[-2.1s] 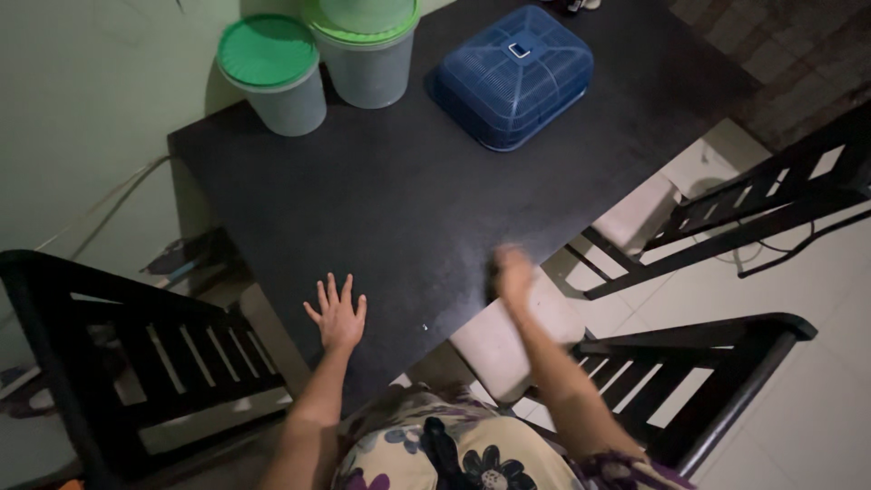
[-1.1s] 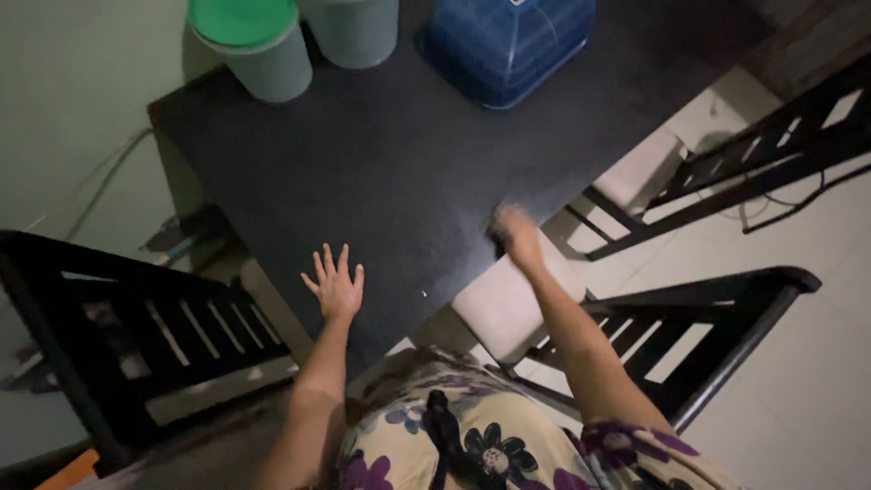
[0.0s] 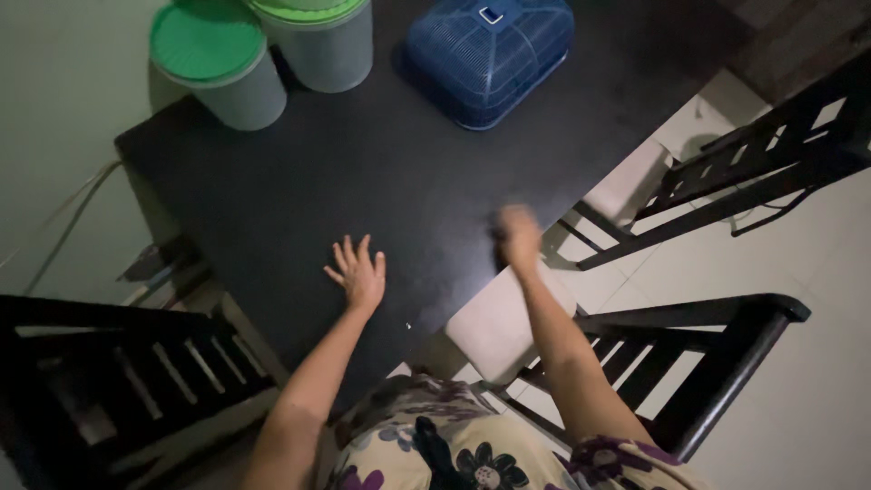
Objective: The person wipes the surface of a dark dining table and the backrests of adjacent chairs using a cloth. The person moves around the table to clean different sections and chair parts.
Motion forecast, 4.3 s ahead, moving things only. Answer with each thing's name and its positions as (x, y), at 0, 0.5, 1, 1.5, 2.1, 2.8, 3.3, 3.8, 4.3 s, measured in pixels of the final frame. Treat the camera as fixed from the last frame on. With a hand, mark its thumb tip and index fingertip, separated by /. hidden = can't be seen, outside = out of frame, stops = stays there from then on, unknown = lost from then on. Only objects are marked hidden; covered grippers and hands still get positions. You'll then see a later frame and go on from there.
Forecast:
small grey cloth: (508, 225) (418, 213) (584, 154) (454, 246) (521, 221) (631, 93) (442, 236) (538, 173) (424, 318)
left hand: (380, 255)/(364, 238) (392, 244)/(384, 219) (393, 246)/(385, 222) (396, 242)/(387, 218) (458, 194)/(456, 168) (488, 118)/(492, 71) (487, 114)/(486, 69) (419, 200)/(411, 176) (359, 245)/(349, 226)
right hand: (506, 231)/(502, 216) (428, 228)/(417, 206) (574, 157)/(581, 150) (459, 255)/(452, 245) (525, 225)/(521, 217) (617, 91)/(619, 78) (449, 246)/(434, 237) (530, 179)/(533, 165) (439, 321)/(425, 319)

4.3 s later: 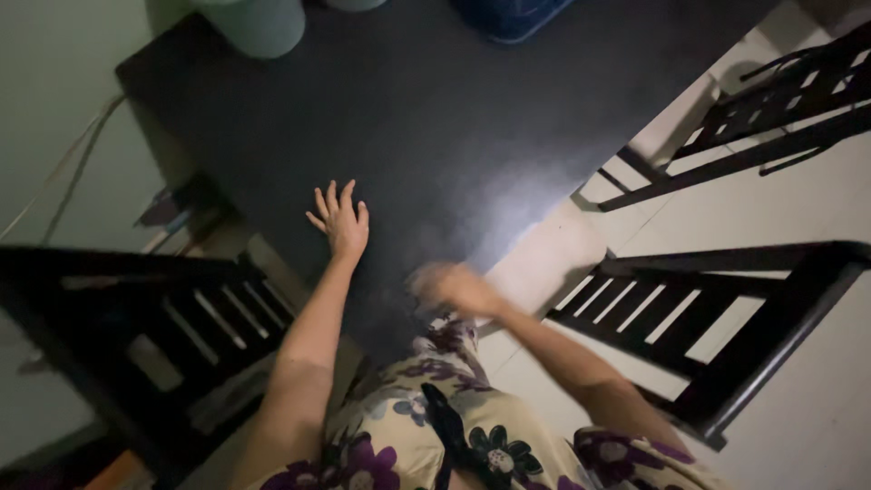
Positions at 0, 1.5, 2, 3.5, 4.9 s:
small grey cloth: (426, 286) (401, 143) (548, 123) (567, 66) (551, 191)
left hand: (362, 205)/(351, 183) (349, 227)/(329, 211) (396, 192)/(386, 168) (459, 194)/(457, 161) (369, 239)/(351, 212)
right hand: (441, 290)/(427, 286) (409, 157)/(396, 135) (543, 129)/(540, 120) (554, 81)/(558, 62) (550, 188)/(560, 179)

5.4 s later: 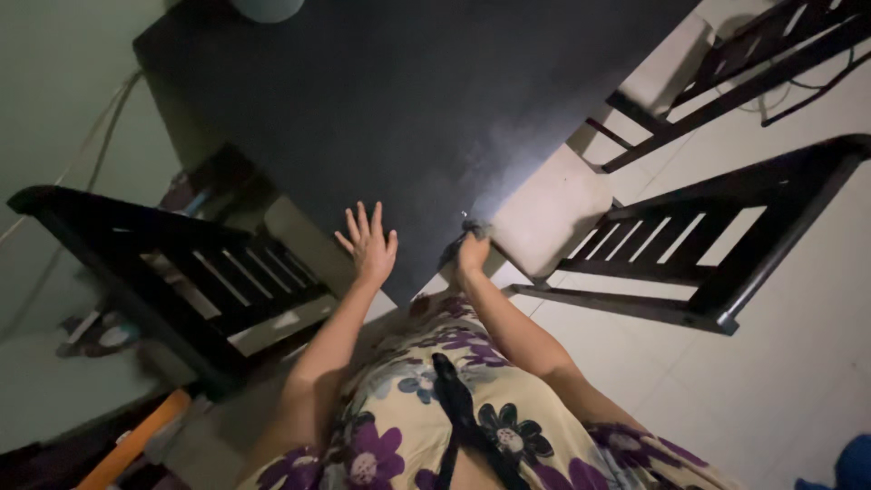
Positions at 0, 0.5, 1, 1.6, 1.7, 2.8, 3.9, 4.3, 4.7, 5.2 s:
small grey cloth: (472, 230) (497, 201) (431, 222) (435, 193) (398, 167) (451, 172) (723, 203) (642, 226) (701, 193) (680, 189)
left hand: (395, 236)/(378, 207) (384, 244)/(367, 216) (468, 261)/(459, 235) (446, 221)/(453, 196) (405, 191)/(412, 177) (463, 187)/(472, 174) (721, 238)/(724, 219) (672, 251)/(676, 235) (706, 199)/(698, 202) (673, 193)/(678, 180)
right hand: (469, 230)/(471, 223) (481, 220)/(488, 199) (492, 205)/(492, 186) (504, 215)/(502, 199) (511, 215)/(508, 199) (530, 202)/(524, 188) (766, 267)/(781, 252) (775, 232)/(791, 217) (794, 196)/(812, 181) (759, 124)/(791, 109)

